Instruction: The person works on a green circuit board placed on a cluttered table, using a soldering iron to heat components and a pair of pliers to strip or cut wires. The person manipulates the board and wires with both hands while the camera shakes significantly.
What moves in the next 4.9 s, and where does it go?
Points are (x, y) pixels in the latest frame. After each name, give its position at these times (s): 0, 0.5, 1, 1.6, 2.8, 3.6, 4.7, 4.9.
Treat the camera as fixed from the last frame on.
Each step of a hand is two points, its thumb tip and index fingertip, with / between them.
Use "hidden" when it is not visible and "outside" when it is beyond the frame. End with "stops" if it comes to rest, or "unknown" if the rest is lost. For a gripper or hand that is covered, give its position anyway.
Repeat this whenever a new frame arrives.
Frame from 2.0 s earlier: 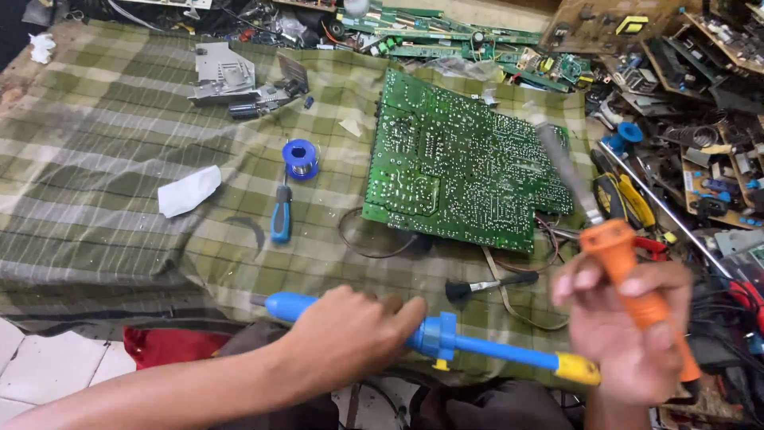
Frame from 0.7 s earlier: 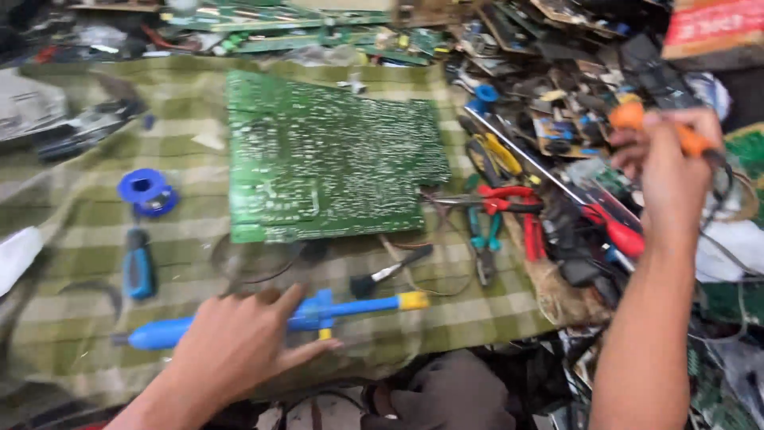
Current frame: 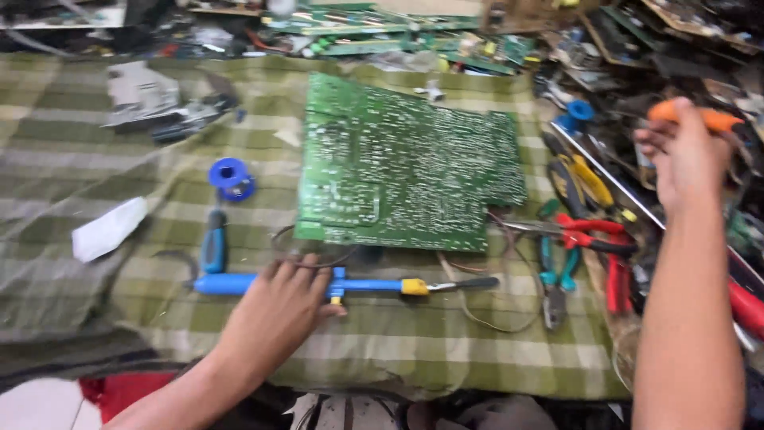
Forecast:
orange soldering iron: (680, 113) (613, 119) stops
large green circuit board: (406, 167) (403, 162) (391, 100) (394, 98) (402, 107) (395, 108) stops
left hand: (344, 313)/(320, 274) (328, 311)/(301, 253) (297, 301)/(304, 300) (355, 312)/(337, 275) (372, 197)/(368, 196) (359, 215)/(365, 212) (377, 200)/(381, 188) (385, 218)/(387, 185)
right hand: (678, 103)/(663, 117) (393, 248)/(396, 234) (400, 116)/(410, 117) (401, 117)/(414, 122) (407, 131)/(417, 134) stops

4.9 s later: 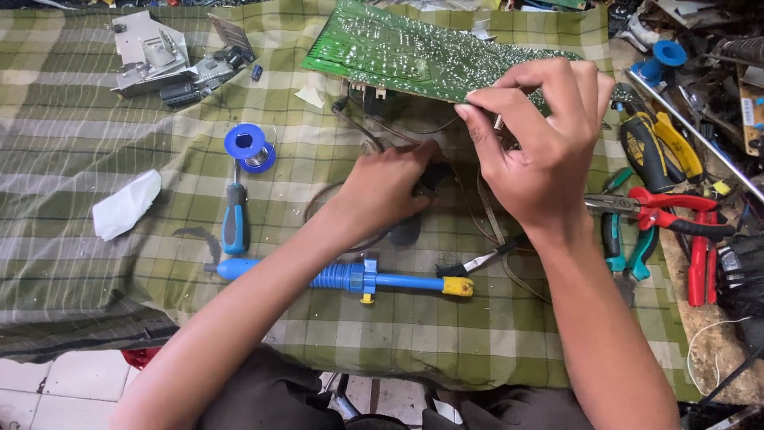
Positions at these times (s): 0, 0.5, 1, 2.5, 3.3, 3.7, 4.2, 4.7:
large green circuit board: (439, 57) (424, 61) (425, 71) (434, 67) (432, 120) (431, 126) (446, 141) (461, 156)
small black rectangular component: (432, 174) (356, 169) (250, 161) hidden hidden hidden hidden hidden
tiny black component: (396, 193) (396, 193) (396, 193) (342, 202) hidden hidden hidden hidden
left hand: (423, 196)/(426, 158) (414, 177)/(419, 183) (230, 150)/(229, 144) (317, 223)/(333, 196) (338, 134)/(312, 102) (358, 153)/(322, 104) (359, 171)/(328, 122) (371, 195)/(332, 145)
right hand: (463, 97)/(475, 103) (455, 93)/(477, 89) (460, 106)/(476, 109) (460, 115)/(478, 115) (451, 237)/(449, 180) (491, 152)/(501, 121) (606, 190)/(610, 164) (617, 251)/(621, 230)

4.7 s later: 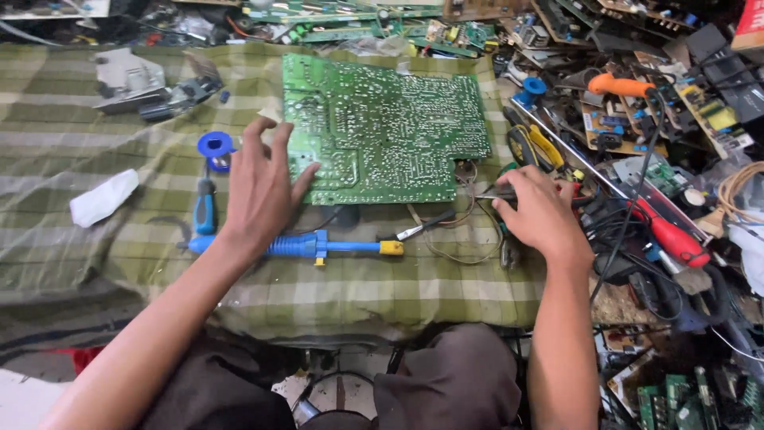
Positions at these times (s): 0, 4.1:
large green circuit board: (380, 134) (381, 38)
left hand: (319, 164)/(289, 126) (376, 25)/outside
right hand: (497, 204)/(499, 191) (408, 117)/(410, 117)

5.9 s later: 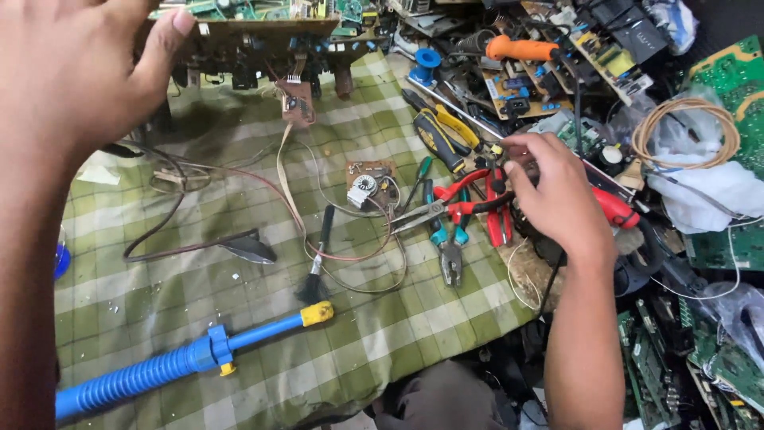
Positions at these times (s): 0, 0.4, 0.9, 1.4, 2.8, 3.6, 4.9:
large green circuit board: (227, 45) (209, 44) (186, 63) (163, 73) (155, 40) hidden (159, 54)
yellow and black cutting pliers: (445, 122) (445, 122) (427, 118) (412, 127) (357, 143) (355, 143) (370, 153)
left hand: (180, 17)/(150, 2) (181, 17)/outside (179, 34)/(153, 7) (177, 48)/(145, 33) (162, 8)/outside unknown
right hand: (508, 165)/(503, 143) (454, 131)/(452, 129) (448, 149)/(442, 135) (437, 151)/(438, 136) (360, 167)/(381, 169) (356, 167)/(380, 171) (376, 169)/(391, 152)

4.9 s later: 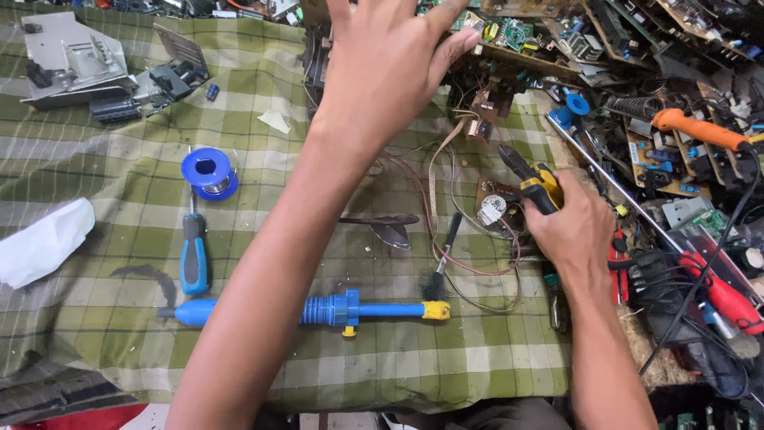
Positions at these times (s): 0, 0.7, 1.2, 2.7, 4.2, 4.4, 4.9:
large green circuit board: (442, 50) (433, 41) (413, 45) (411, 46) (418, 47) stops
yellow and black cutting pliers: (534, 184) (512, 193) (470, 172) (486, 190) (497, 196) (490, 195) (495, 203)
left hand: (474, 29)/outside (472, 26)/outside (465, 30)/outside (461, 35)/outside (461, 36)/outside (460, 40)/outside (460, 48)/(443, 4)
right hand: (527, 199)/(549, 188) (513, 197)/(489, 196) (480, 175)/(467, 186) (491, 199)/(468, 187) (492, 191)/(474, 187) (489, 185)/(460, 183) (481, 213)/(471, 210)

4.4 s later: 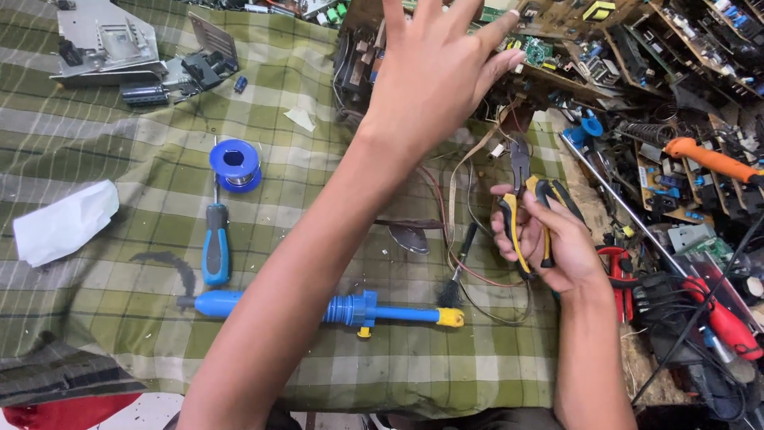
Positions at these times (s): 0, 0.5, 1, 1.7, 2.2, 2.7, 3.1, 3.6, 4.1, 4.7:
large green circuit board: (468, 57) (471, 56) (477, 60) (480, 64) (482, 64) (488, 63) (516, 92) stops
yellow and black cutting pliers: (523, 205) (525, 214) (543, 217) (535, 220) (535, 226) (564, 211) (586, 218) (577, 211) (569, 210) (561, 203)
left hand: (518, 54)/(507, 14) (519, 61)/(505, 18) (524, 57)/(513, 13) (524, 60)/(515, 16) (521, 67)/(513, 22) (472, 54)/outside (532, 181)/(559, 162) (527, 128)/(536, 145) (529, 134)/(544, 148) (529, 133)/(533, 153)
right hand: (524, 196)/(492, 191) (511, 222)/(499, 218) (531, 219)/(519, 210) (517, 223)/(513, 220) (511, 234)/(514, 236) (551, 224)/(554, 240) (576, 231)/(569, 236) (580, 211)/(558, 211) (574, 214)/(544, 203) (553, 212)/(536, 196)

